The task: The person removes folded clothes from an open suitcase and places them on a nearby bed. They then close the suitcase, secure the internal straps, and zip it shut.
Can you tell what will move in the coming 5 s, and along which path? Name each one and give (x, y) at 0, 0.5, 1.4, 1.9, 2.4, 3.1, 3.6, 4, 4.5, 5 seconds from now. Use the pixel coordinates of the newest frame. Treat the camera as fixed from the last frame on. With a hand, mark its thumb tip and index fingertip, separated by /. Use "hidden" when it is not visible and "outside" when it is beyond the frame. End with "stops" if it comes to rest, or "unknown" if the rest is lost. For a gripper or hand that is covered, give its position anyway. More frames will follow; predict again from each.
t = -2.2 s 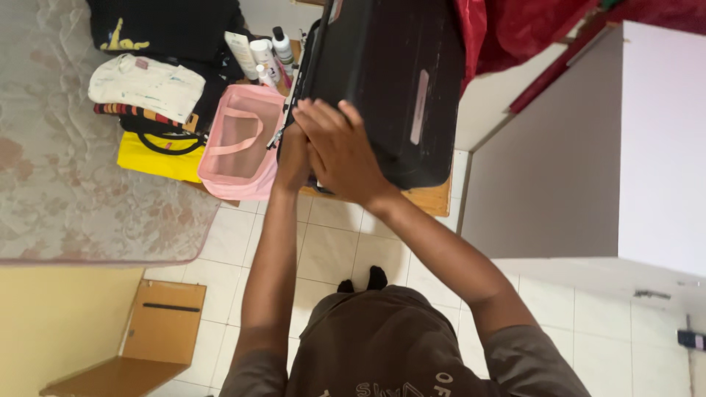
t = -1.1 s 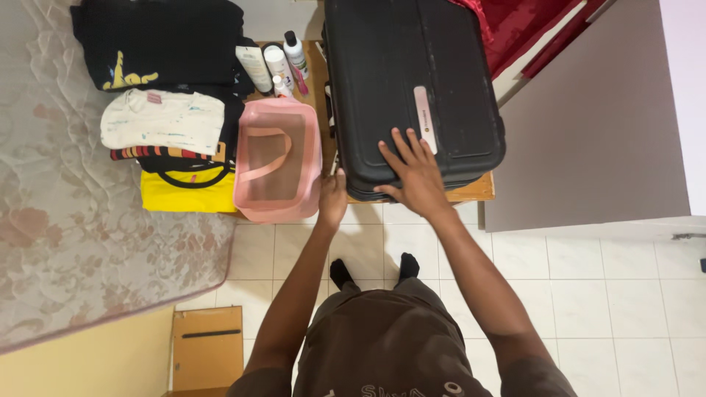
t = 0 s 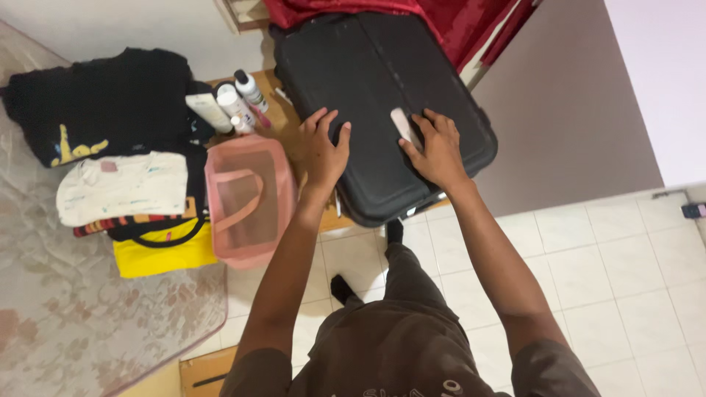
black hard-shell suitcase: (383, 114) (394, 128) (403, 111) (403, 111) (392, 116) (393, 103) (396, 112) (404, 117) (413, 120) (427, 111)
red patterned curtain: (463, 22) outside outside outside outside (484, 27) stops
left hand: (348, 127)/(335, 113) (374, 47)/(349, 30) (337, 10)/(327, 11) (292, 30)/(259, 24) (288, 32)/(278, 41) (333, 115)/(305, 103) (343, 147)/(330, 139) (348, 149)/(337, 140) (364, 156)/(341, 148) (375, 158)/(366, 157)
right hand: (402, 143)/(415, 115) (411, 31)/(421, 6) outside outside/(385, 3) (372, 30)/outside (355, 141)/(384, 95) (359, 189)/(385, 133) (389, 166)/(414, 122) (426, 151)/(463, 106) (400, 135)/(430, 94)

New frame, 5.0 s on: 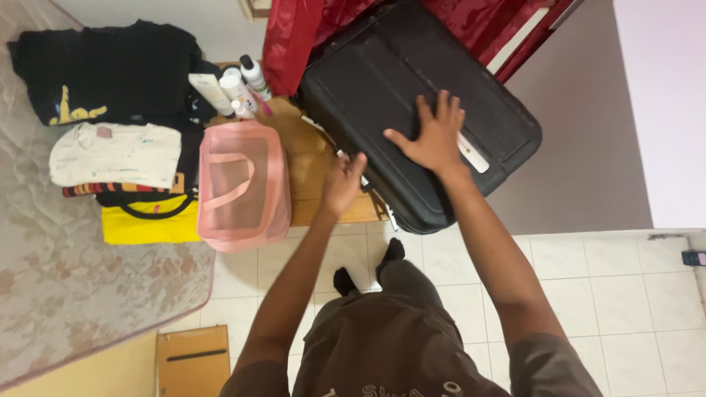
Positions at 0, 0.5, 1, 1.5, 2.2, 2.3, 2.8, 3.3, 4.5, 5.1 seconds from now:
black hard-shell suitcase: (417, 116) (414, 101) (417, 103) (415, 103) (415, 118) (419, 119) (429, 134) (430, 134) (427, 128) (431, 87)
left hand: (364, 157)/(356, 156) (311, 80)/(283, 75) (315, 44)/(306, 47) (319, 73)/(308, 69) (327, 106)/(311, 87) (342, 94)/(326, 72) (332, 19)/(328, 35) (348, 28)/(334, 21) (344, 113)/(317, 114) (347, 94)/(318, 102)
right hand: (388, 137)/(423, 99) (323, 121)/(342, 60) (328, 121)/(334, 57) (330, 135)/(324, 77) (347, 109)/(358, 75) (356, 87)/(368, 57) (374, 59)/(384, 32) (374, 59)/(387, 30) (485, 148)/(539, 131) (485, 88)/(532, 56)

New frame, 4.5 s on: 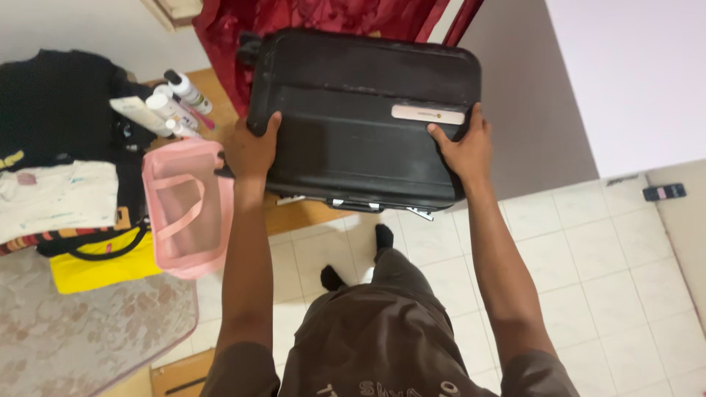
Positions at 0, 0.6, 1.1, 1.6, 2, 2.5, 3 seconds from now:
black hard-shell suitcase: (364, 119) (358, 80) (349, 63) (348, 63) (354, 59) (349, 62) (347, 56)
left hand: (278, 115)/(252, 120) (280, 94)/(253, 106) (271, 76)/(248, 94) (252, 93)/(238, 88) (287, 136)/(248, 148) (289, 145)/(250, 134) (289, 112)/(229, 89)
right hand: (429, 129)/(482, 104) (423, 67)/(465, 27) (411, 47)/(448, 7) (441, 38)/(454, 36) (448, 98)/(463, 86) (443, 99)/(462, 86) (469, 64)/(491, 41)

